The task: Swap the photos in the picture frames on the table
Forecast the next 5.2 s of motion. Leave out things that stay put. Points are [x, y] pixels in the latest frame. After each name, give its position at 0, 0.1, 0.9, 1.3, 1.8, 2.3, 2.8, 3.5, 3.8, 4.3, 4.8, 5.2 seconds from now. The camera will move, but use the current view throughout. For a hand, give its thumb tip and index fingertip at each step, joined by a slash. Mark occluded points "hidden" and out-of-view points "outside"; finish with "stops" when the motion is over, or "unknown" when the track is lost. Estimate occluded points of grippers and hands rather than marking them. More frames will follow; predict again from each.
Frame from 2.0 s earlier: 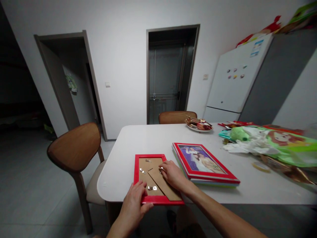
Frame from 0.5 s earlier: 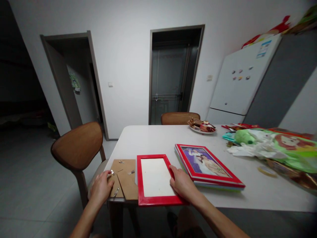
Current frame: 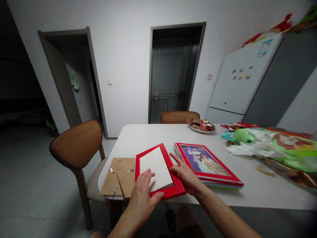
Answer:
photo of couple in red dress and dark suit: [155, 169] [155, 168] [139, 176] [139, 175] [137, 174] [137, 158] [164, 172] [162, 173] [161, 173] stops
left hand: [157, 189]/[154, 173] [164, 188]/[161, 170] [124, 187]/[122, 177] [127, 188]/[127, 177] [135, 197]/[139, 180] [131, 169]/[131, 159] [149, 184]/[146, 170] [151, 195]/[151, 181] [152, 196]/[154, 186] [152, 196]/[155, 186] [147, 197]/[148, 184] [112, 199]/[112, 181]
right hand: [170, 169]/[170, 154] [167, 168]/[168, 151] [176, 178]/[170, 170] [173, 178]/[169, 169] [148, 177]/[146, 163] [148, 165]/[146, 159] [173, 168]/[167, 157] [172, 167]/[166, 159] [170, 167]/[164, 159] [169, 167]/[164, 160] [166, 170]/[164, 163] [125, 198]/[128, 182]

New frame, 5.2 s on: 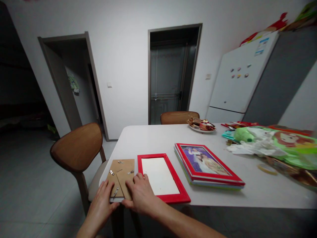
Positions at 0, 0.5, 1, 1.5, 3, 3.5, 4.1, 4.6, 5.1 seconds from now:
red picture frame: [159, 177] [159, 177] [159, 177] [159, 178] [158, 181] [157, 181] [159, 184] [160, 184] [156, 163]
brown frame backing board: [121, 177] [128, 173] [159, 177] [160, 177] [157, 179] [154, 180] [157, 183] [167, 184] hidden
photo of couple in red dress and dark suit: [158, 175] [158, 175] hidden hidden hidden hidden hidden hidden [157, 160]
left hand: [113, 202]/[112, 184] [125, 191]/[124, 176] [155, 192]/[156, 186] [158, 206]/[156, 193] [155, 208]/[154, 190] [156, 210]/[153, 189] [153, 216]/[151, 191] [159, 220]/[162, 198] [163, 170]/[157, 164]
right hand: [125, 201]/[128, 184] [142, 188]/[135, 178] [173, 188]/[166, 180] [171, 178]/[166, 174] [148, 176]/[146, 178] [149, 171]/[147, 172] [153, 161]/[154, 162] [154, 158]/[154, 160] [167, 174]/[161, 173]

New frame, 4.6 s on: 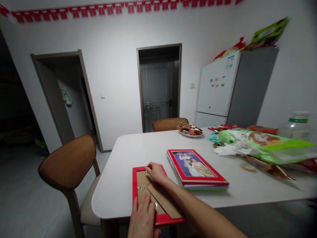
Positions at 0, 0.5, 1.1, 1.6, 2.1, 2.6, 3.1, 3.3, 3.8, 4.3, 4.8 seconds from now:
red picture frame: [154, 193] [145, 172] [190, 159] [188, 162] [149, 151] [147, 148] [147, 148] [147, 148] [147, 148] [147, 148] [147, 151]
photo of couple in red dress and dark suit: hidden [148, 169] [189, 157] [187, 160] [149, 149] [146, 146] [146, 146] [146, 146] [146, 146] [146, 146] [146, 149]
stack of frames with purple wedding photo: [194, 166] [194, 166] [194, 166] [192, 179] [151, 162] [148, 156] stops
left hand: [153, 232]/[155, 207] [151, 178]/[147, 173] [185, 170]/[179, 165] [183, 185]/[176, 170] [143, 166]/[141, 157] [142, 172]/[139, 168] [163, 155]/[156, 138] [162, 158]/[149, 137] [143, 154]/[148, 164] [137, 144]/[145, 160] [142, 162]/[145, 167]
right hand: [147, 168]/[147, 169] [157, 182]/[152, 182] [202, 157]/[197, 153] [208, 169]/[200, 167] [161, 154]/[156, 153] [174, 162]/[174, 156] unknown

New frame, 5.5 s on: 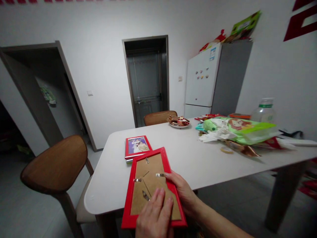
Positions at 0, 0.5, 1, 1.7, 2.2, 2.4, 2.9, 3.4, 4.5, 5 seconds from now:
red picture frame: [152, 188] [152, 192] [151, 191] [148, 187] [146, 188] [145, 188] [145, 187] [145, 186] [148, 185] [146, 189]
brown frame backing board: [151, 185] [151, 190] [147, 192] [139, 193] [137, 192] [136, 190] [136, 192] [138, 189] [110, 194] [96, 201]
left hand: [166, 217]/[170, 198] [168, 214]/[174, 202] [148, 227]/[145, 208] [144, 221]/[142, 201] [144, 219]/[141, 197] [144, 221]/[141, 199] [144, 220]/[142, 208] [143, 217]/[142, 205] [100, 195]/[98, 187] [142, 201]/[142, 186]
right hand: [165, 173]/[155, 168] [164, 183]/[158, 172] [163, 184]/[159, 180] [156, 176]/[156, 177] [133, 184]/[133, 183] [134, 178]/[135, 179] [139, 172]/[136, 170] [151, 192]/[148, 182] [163, 179]/[160, 170] [157, 182]/[158, 168]

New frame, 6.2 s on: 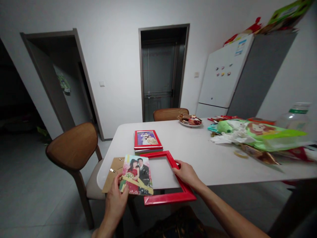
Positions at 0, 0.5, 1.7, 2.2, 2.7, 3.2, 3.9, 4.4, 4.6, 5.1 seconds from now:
brown frame backing board: [116, 173] [116, 173] [116, 173] [116, 173] [116, 173] [122, 174] [140, 171] [157, 173] stops
photo of couple in red dress and dark suit: [137, 175] [139, 176] [167, 174] [163, 173] [160, 174] [161, 173] [161, 173] hidden hidden hidden
left hand: [126, 184]/[123, 173] [134, 195]/[135, 178] [151, 186]/[149, 174] [155, 195]/[158, 186] [156, 194]/[159, 189] [119, 198]/[119, 178] [141, 192]/[141, 177] [157, 193]/[158, 187] [162, 202]/[159, 184] [161, 200]/[158, 185]
right hand: [175, 167]/[172, 161] [171, 167]/[168, 159] [171, 164]/[164, 158] [169, 162]/[163, 157] [166, 165]/[167, 164] [144, 173]/[142, 170] [159, 183]/[149, 170] [173, 185]/[165, 176] [170, 181]/[165, 175] [169, 169]/[166, 171]

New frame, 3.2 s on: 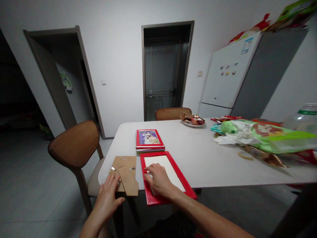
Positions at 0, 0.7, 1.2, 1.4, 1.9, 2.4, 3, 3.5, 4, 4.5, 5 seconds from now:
brown frame backing board: [123, 174] [144, 172] [161, 174] [160, 173] [162, 173] [162, 172] [161, 173] [159, 172] [157, 175] [158, 177] [160, 179]
left hand: [120, 198]/[120, 177] [142, 192]/[143, 177] [158, 193]/[159, 187] [164, 203]/[160, 185] [163, 201]/[159, 185] [160, 200]/[157, 181] [159, 200]/[156, 183] [156, 202]/[154, 181] [157, 204]/[155, 184] [158, 207]/[157, 192] [160, 214]/[161, 192]
right hand: [146, 173]/[144, 170] [161, 183]/[151, 171] [175, 186]/[166, 177] [173, 182]/[166, 175] [171, 169]/[168, 171] [163, 184]/[158, 182] [164, 200]/[160, 192] [147, 170]/[147, 172] unknown

